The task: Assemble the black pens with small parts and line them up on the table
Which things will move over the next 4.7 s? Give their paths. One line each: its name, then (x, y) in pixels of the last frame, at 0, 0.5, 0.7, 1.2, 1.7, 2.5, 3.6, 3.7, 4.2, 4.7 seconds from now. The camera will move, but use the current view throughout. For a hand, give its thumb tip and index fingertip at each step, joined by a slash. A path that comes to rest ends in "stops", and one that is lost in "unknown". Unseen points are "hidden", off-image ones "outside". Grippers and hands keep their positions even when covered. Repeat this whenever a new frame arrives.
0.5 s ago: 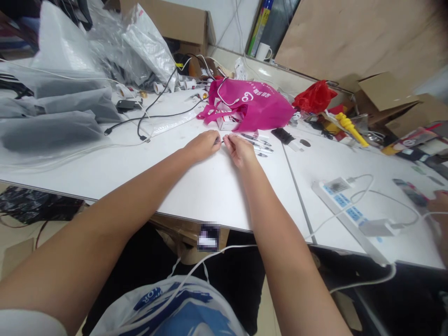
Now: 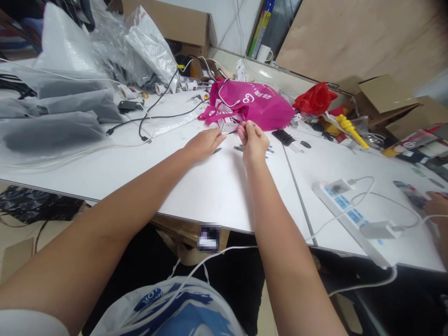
black pen barrel with grey grip: (218, 149) (218, 149) (218, 149) hidden hidden hidden (213, 151) (211, 152) (229, 129) (239, 129)
thin black pen refill: (228, 133) (228, 133) (224, 135) (226, 132) (224, 133) (223, 134) (213, 126) (213, 126) (213, 128) (223, 135)
left hand: (225, 136)/(221, 143) (226, 138)/(223, 143) (227, 140)/(227, 139) (227, 136)/(224, 144) (226, 136)/(226, 140) (226, 138)/(224, 142) (216, 130)/(210, 140) (215, 130)/(209, 140) (216, 132)/(210, 141) (222, 139)/(216, 148)
right hand: (247, 120)/(247, 122) (238, 118)/(237, 123) (225, 123)/(226, 129) (227, 122)/(227, 128) (222, 126)/(227, 136) (225, 127)/(229, 128) (218, 152)/(211, 149) (216, 152)/(211, 152) (229, 125)/(233, 129) (245, 120)/(245, 127)

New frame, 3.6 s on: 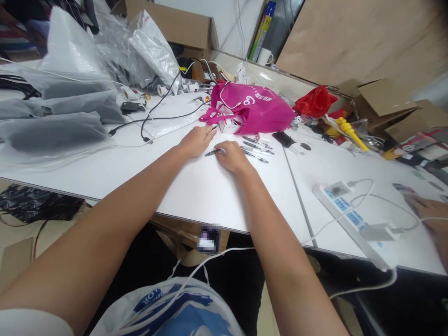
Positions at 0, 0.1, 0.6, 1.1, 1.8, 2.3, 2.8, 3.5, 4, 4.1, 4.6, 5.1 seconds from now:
black pen barrel with grey grip: (214, 152) (212, 153) (230, 131) (240, 131) (239, 131) (238, 132) (227, 137) stops
thin black pen refill: (214, 128) (214, 128) (214, 130) (224, 136) (225, 137) (225, 138) hidden hidden hidden hidden hidden hidden
left hand: (217, 131)/(211, 141) (216, 131)/(211, 141) (217, 133)/(211, 143) (223, 140)/(217, 149) (223, 141)/(218, 150) (224, 141)/(218, 150) (224, 143)/(221, 149) (227, 141)/(224, 143) (226, 142)/(223, 145) (227, 143)/(225, 144) (228, 146)/(227, 141) (227, 144)/(225, 148)
right hand: (219, 153)/(212, 151) (217, 153)/(212, 153) (231, 127)/(234, 130) (246, 122)/(246, 129) (244, 120)/(241, 128) (242, 121)/(240, 128) (225, 125)/(228, 135) (226, 126)/(229, 139) (225, 126)/(231, 141) stops

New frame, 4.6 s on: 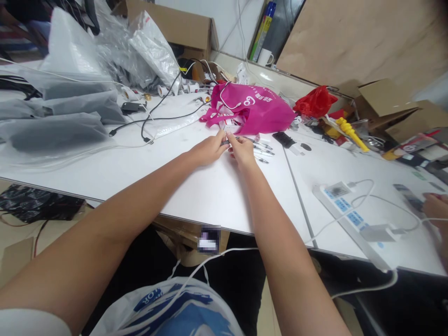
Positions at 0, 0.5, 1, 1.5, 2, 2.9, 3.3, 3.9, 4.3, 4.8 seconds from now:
left hand: (228, 146)/(228, 141) (227, 144)/(225, 148) (227, 144)/(227, 145) (227, 143)/(226, 148) (233, 137)/(227, 147) (229, 140)/(229, 146) stops
right hand: (225, 128)/(230, 142) (225, 127)/(233, 143) (225, 128)/(231, 141) (224, 130)/(231, 143) (235, 123)/(234, 134) (231, 125)/(235, 138) (229, 127)/(235, 140) stops

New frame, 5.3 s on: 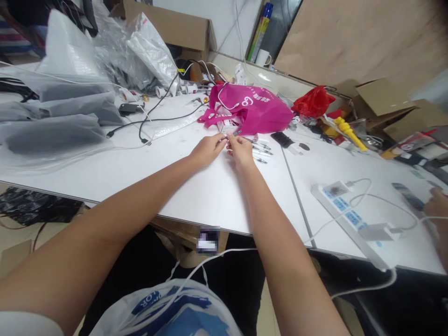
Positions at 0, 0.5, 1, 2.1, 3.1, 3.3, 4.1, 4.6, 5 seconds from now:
black pen barrel with grey grip: (227, 139) (225, 139) (225, 138) (223, 138) (223, 133) (223, 133) (224, 130) (216, 125) (219, 126)
left hand: (226, 142)/(226, 146) (226, 142)/(224, 148) (226, 142)/(225, 145) (225, 141)/(224, 145) (223, 137)/(223, 137) (224, 138)/(222, 140) (225, 135)/(224, 136) (220, 130)/(216, 133) (222, 133)/(218, 137)
right hand: (226, 128)/(231, 143) (224, 126)/(231, 144) (225, 126)/(230, 142) (225, 128)/(231, 141) (216, 146)/(215, 146) (216, 147)/(214, 147) (216, 142)/(215, 146) (213, 142)/(215, 142) (215, 141)/(215, 146)

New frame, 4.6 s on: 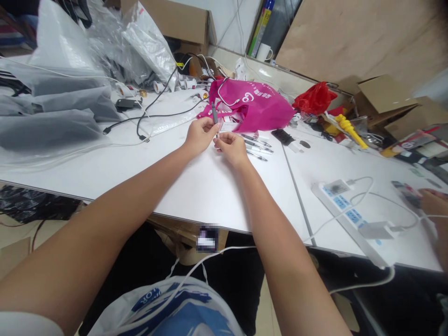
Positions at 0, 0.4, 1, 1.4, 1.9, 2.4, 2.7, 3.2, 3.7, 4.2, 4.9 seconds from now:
black pen barrel with grey grip: (216, 121) (219, 123) (220, 125) (220, 125) (219, 122) (210, 121) (207, 138) (205, 134) (184, 141) (184, 140) (207, 132)
left hand: (219, 126)/(216, 130) (221, 130)/(218, 134) (222, 132)/(219, 134) (222, 132)/(219, 135) (222, 126)/(217, 131) (209, 123)/(208, 133) (205, 138)/(204, 138) (203, 132)/(203, 126) (216, 139)/(218, 135) (220, 138)/(222, 135) (209, 129)/(209, 129)
right hand: (213, 139)/(215, 139) (214, 138)/(215, 143) (216, 139)/(216, 145) (215, 138)/(214, 143) (214, 136)/(212, 142) (242, 144)/(248, 136) (237, 148)/(243, 141) stops

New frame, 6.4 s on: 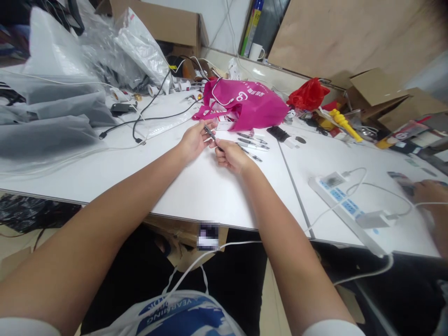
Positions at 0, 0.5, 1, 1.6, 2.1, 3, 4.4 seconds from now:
black pen barrel with grey grip: (212, 137) (215, 135) (213, 136) (214, 137) (212, 137) hidden (178, 118)
thin black pen refill: hidden hidden hidden hidden hidden (211, 134) (192, 127)
left hand: (205, 114)/(213, 123) (214, 118)/(214, 126) (218, 124)/(214, 132) (220, 127)/(215, 135) (222, 129)/(214, 136) unknown

